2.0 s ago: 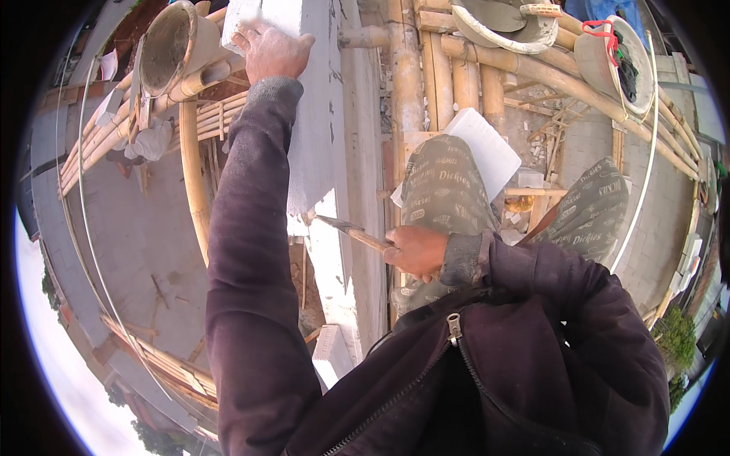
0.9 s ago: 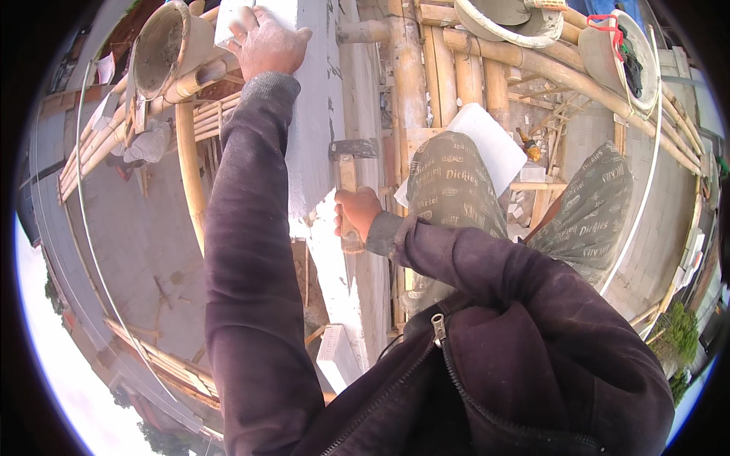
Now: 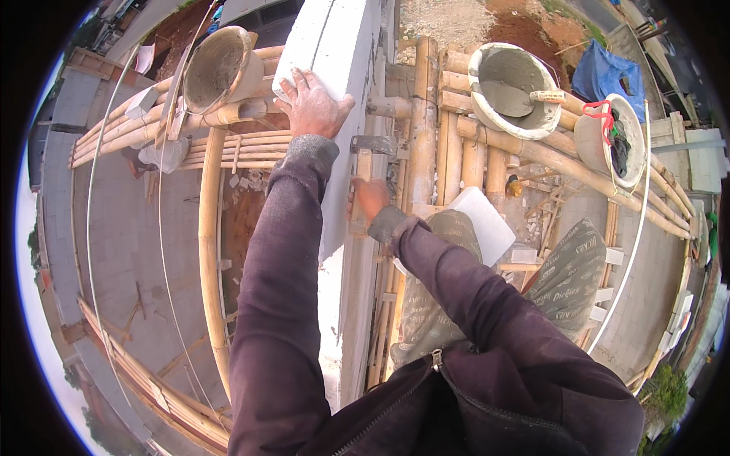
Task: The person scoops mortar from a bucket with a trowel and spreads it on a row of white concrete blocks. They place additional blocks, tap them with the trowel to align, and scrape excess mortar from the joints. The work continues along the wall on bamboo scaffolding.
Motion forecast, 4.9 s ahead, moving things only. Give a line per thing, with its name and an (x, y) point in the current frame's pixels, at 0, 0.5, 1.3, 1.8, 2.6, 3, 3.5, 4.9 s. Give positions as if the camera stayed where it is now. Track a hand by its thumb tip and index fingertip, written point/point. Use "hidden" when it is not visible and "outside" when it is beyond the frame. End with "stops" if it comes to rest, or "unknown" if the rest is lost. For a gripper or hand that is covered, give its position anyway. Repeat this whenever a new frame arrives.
wooden-handled hatchet hammer: (364, 168) (376, 105) (343, 36) (355, 33) (365, 163) (377, 122) (387, 82) (562, 157)
right hand: (352, 177)/(351, 184) (362, 112)/(363, 119) (363, 56)/(371, 46) (367, 59)/(377, 53) (361, 167)/(357, 170) (366, 131)/(359, 136) (380, 100)/(387, 97) (555, 171)/(560, 172)

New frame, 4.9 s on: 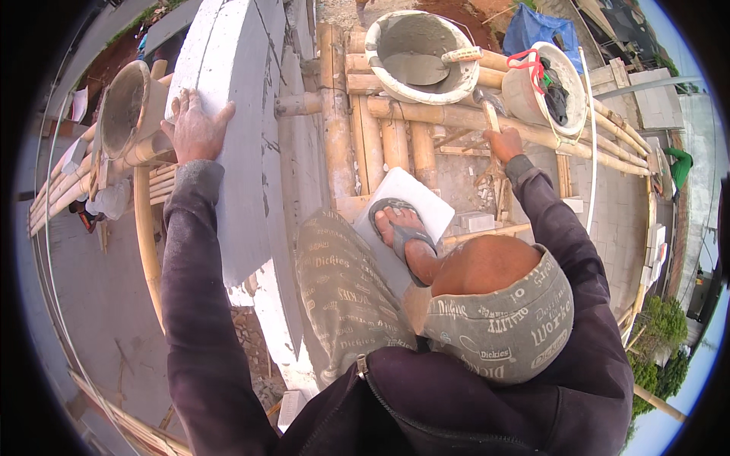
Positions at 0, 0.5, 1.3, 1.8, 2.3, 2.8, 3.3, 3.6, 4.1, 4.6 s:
wooden-handled hatchet hammer: (490, 116) (465, 116) stops
small white block chip: hidden hidden (379, 153) (338, 165) (299, 177) (264, 190) (263, 189) (262, 189) (267, 185) (268, 182)
left hand: (228, 107)/(189, 90) (219, 116)/(181, 98) (220, 115)/(182, 96) (224, 115)/(183, 97) (226, 109)/(191, 88) (231, 106)/(212, 84) (227, 106)/(201, 86) (222, 103)/(182, 84) (220, 105)/(218, 89) (209, 151)/(217, 130)
right hand: (486, 133)/(493, 133) (424, 149)/(426, 146) (385, 153)/(386, 152) (395, 65)/(393, 64) (369, 91)/(378, 82) (268, 190)/(272, 188) (267, 189)/(265, 187) (264, 189)/(264, 187) (267, 184)/(269, 181) (268, 180)/(270, 179)

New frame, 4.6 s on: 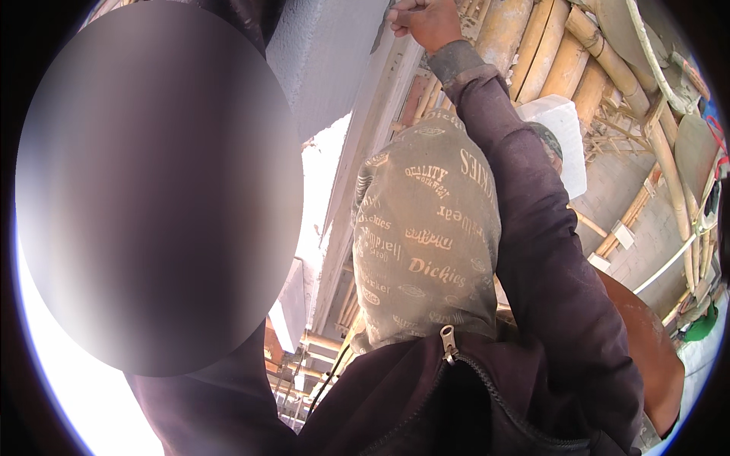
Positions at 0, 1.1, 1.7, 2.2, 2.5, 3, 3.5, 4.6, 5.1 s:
small white block chip: hidden hidden hidden hidden hidden outside hidden (362, 79) (362, 79)
right hand: (389, 13)/(391, 14) (501, 47)/(508, 52) (504, 76)/(504, 73) (503, 81)/(506, 74) (501, 77)/(515, 70) unknown

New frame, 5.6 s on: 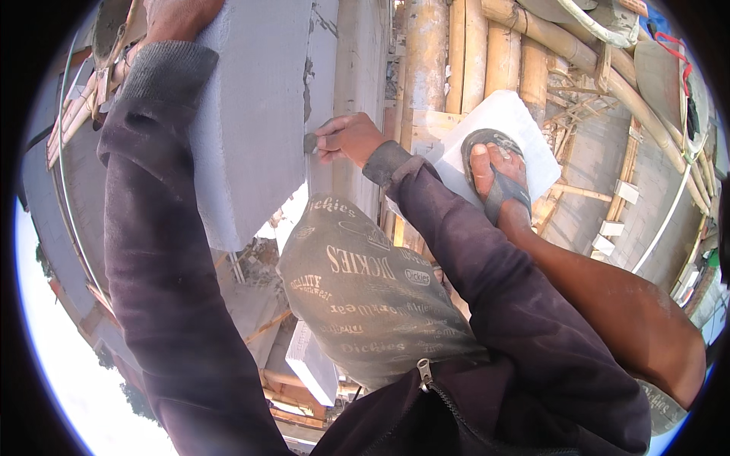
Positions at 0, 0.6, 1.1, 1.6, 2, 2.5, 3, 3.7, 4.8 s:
small white block chip: (311, 142) (401, 68) (321, 120) (313, 124) hidden hidden hidden hidden hidden
right hand: (318, 142)/(315, 141) (412, 65)/(401, 58) (325, 117)/(328, 113) (316, 123)/(319, 119) (399, 66)/(395, 65) (449, 79)/(449, 78) outside outside outside

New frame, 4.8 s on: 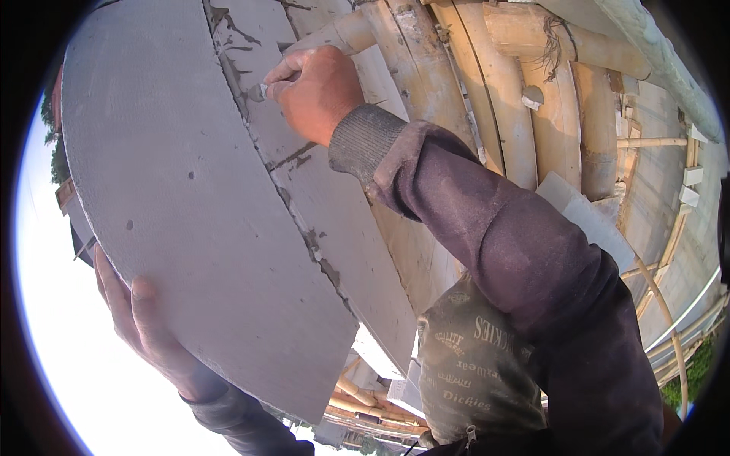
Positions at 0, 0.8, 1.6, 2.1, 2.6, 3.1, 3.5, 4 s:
small white block chip: (260, 91) (316, 218) (335, 247) (344, 257) (357, 290) (361, 299) (357, 293) (358, 292)
left hand: (131, 282)/(122, 234) (142, 283)/(129, 242) (152, 282)/(121, 248) unknown
right hand: (272, 90)/(273, 88) (329, 210)/(325, 210) (346, 240)/(344, 239) (358, 259)/(354, 255) (369, 293)/(366, 288) (369, 303)/(366, 298) (366, 297)/(364, 294) (365, 297)/(362, 291)

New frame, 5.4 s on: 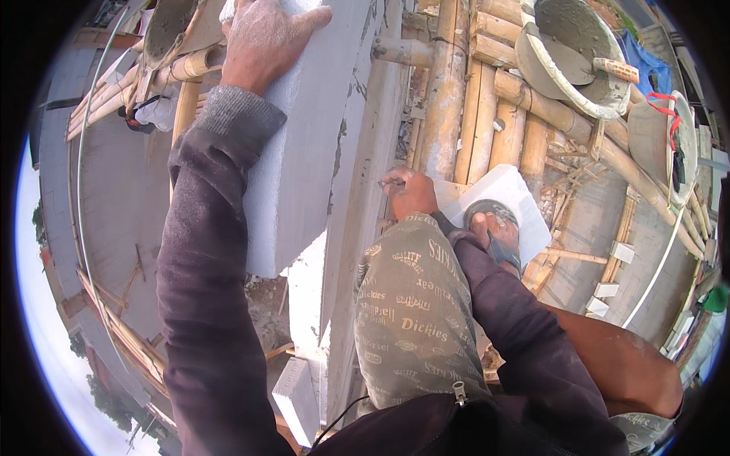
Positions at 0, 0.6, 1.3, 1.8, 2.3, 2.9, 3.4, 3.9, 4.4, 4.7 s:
round-bladed mortar trowel: (593, 65) (593, 65) (593, 65) (587, 72) (615, 40) (408, 27) outside (389, 15) (378, 138) (395, 43)
left hand: (324, 17)/outside (323, 16)/outside outside outside (541, 75)/(506, 25) (296, 34)/(249, 21) (299, 35)/(251, 21) stops
right hand: (388, 189)/(386, 184) (588, 125)/(578, 116) (503, 165)/(499, 159) (599, 74)/(598, 69) (631, 67)/(631, 62) (394, 30)/(396, 36) (392, 2)/(387, 10) (379, 33)/(380, 34) (382, 161)/(384, 164) (388, 48)/(388, 56)

